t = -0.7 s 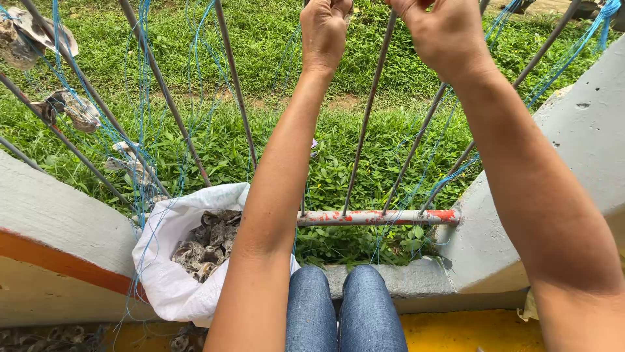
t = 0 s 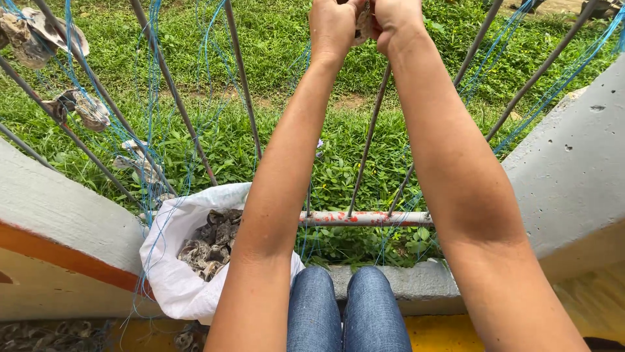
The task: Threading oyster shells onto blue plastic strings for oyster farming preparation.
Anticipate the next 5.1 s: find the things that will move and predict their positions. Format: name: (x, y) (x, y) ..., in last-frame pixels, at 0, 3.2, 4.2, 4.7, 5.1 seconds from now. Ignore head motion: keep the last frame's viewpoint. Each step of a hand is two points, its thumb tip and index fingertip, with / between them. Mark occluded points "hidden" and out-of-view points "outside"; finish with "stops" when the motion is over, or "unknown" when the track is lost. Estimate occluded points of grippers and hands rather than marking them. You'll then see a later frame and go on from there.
blue plastic string: hidden outside (363, 90) (353, 140) (348, 162)
right hand: outside (382, 1)/outside (347, 202)/(331, 181) (344, 267)/(315, 267) (340, 310)/(317, 303)

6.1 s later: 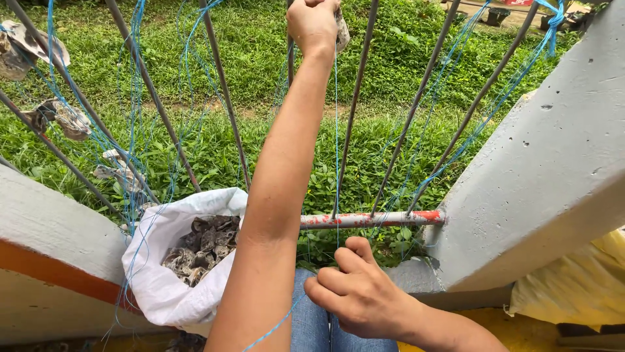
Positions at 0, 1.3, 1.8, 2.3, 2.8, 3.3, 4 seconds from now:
blue plastic string: (337, 166) (338, 163) (351, 168) (355, 174) (355, 176) (361, 178) (485, 263)
oyster shell: (341, 32) (316, 41) stops
oyster shell: hidden hidden hidden hidden hidden (191, 232) (310, 224)
left hand: (335, 0)/(327, 4) (355, 221)/(362, 226) (307, 306)/(303, 304) (178, 247)/(177, 241) (201, 238)/(198, 233) (211, 227)/(204, 229) (299, 229)/(318, 220)
right hand: (330, 297)/(310, 284) (364, 203)/(365, 187) (352, 222)/(342, 212) (360, 277)/(350, 274) (356, 326)/(350, 324) (359, 328)/(353, 327) (372, 255)/(368, 245)

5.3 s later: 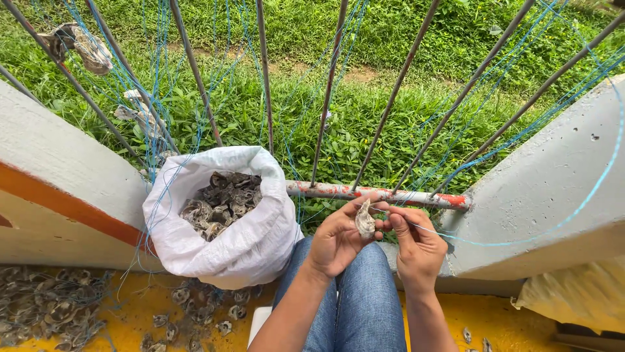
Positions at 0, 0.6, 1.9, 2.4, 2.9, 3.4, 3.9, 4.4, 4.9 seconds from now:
blue plastic string: (537, 238) (435, 203) (439, 192) (431, 157) (420, 107) (403, 34) (405, 2) (406, 48) (401, 154)
oyster shell: (365, 221) (360, 238) (370, 78) (383, 71) (380, 73) (385, 72) (381, 68) stops
left hand: (351, 214)/(374, 195) (377, 240)/(377, 230) (375, 82)/(370, 65) (390, 67)/(386, 58) (386, 65)/(385, 57) (392, 61)/(390, 55) (391, 58)/(387, 52) (390, 57)/(384, 56) (388, 60)/(382, 56)
right hand: (396, 217)/(394, 208) (379, 245)/(383, 231) (526, 325)/(525, 306) unknown

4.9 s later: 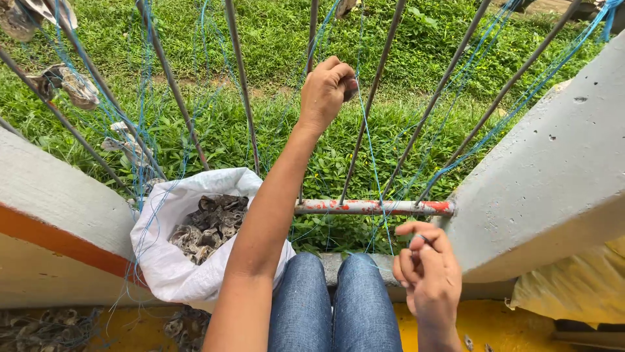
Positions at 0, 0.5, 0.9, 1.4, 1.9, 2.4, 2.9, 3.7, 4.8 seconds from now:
blue plastic string: (374, 166) (368, 169) (364, 170) (361, 172) (365, 172) (354, 168) (359, 180) (365, 190) (465, 229)
oyster shell: (350, 88) (359, 89) (362, 91) (359, 95) (347, 92) (337, 96) stops
left hand: (356, 82)/(351, 78) (362, 81)/(358, 79) (361, 84)/(364, 76) (363, 75)/(364, 83) (360, 81)/(342, 70) (347, 206)/(351, 213) (335, 276)/(339, 279) (226, 218)/(234, 213) (314, 253)/(318, 217)
right hand: (430, 248)/(421, 247) (363, 242)/(375, 247) (364, 238)/(374, 240) (359, 238)/(368, 242) (357, 245)/(365, 246) (389, 235)/(383, 237) (346, 264)/(338, 266) (352, 315)/(345, 313) (367, 246)/(367, 237)

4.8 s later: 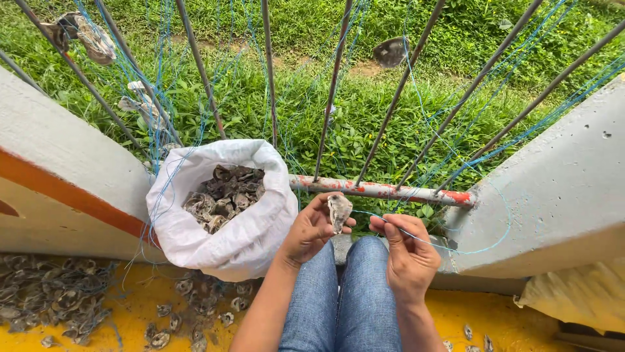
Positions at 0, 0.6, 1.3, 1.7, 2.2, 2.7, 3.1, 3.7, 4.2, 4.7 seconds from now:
blue plastic string: (503, 220) (499, 228) (434, 208) (395, 192) (386, 225) (380, 204) (386, 205) (394, 179) (386, 98) (385, 129)
oyster shell: (339, 211) (359, 216) (359, 244) (349, 249) (364, 175) (365, 146) (366, 150) (367, 152) (361, 147) (357, 145)
left hand: (333, 229)/(340, 193) (349, 232)/(360, 197) (360, 245)/(361, 230) (356, 247)/(357, 230) (373, 179)/(363, 166) (370, 152)/(366, 143) (369, 150)/(368, 139) (372, 152)/(370, 144) (376, 152)/(370, 148) (369, 148)/(364, 143)
right hand: (390, 227)/(391, 219) (392, 221)/(391, 212) (364, 252)/(371, 239) (359, 264)/(359, 254) (422, 279)/(419, 271) (404, 294)/(396, 285) (407, 298)/(403, 282) (422, 242)/(420, 236) (388, 115)/(377, 118) (377, 138)/(379, 123)

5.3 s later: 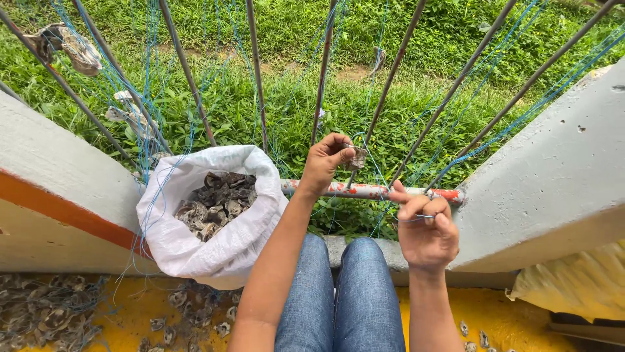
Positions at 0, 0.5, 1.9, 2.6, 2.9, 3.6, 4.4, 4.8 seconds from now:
blue plastic string: (376, 171) (367, 187) (361, 196) (348, 211) (349, 221) (348, 220) (347, 214) (358, 216)
oyster shell: (355, 157) (364, 165) (367, 176) (351, 160) stops
left hand: (352, 153)/(350, 146) (360, 156)/(360, 150) (367, 157)/(364, 159) (351, 178)/(346, 180) (352, 207)/(347, 206) (321, 234)/(315, 229) (226, 200)/(224, 187) (219, 182)/(214, 177)
right hand: (439, 214)/(423, 219) (376, 211)/(373, 205) (354, 223)/(352, 218) (345, 253)/(344, 250) (347, 287)/(344, 283) (351, 293)/(344, 289) stops

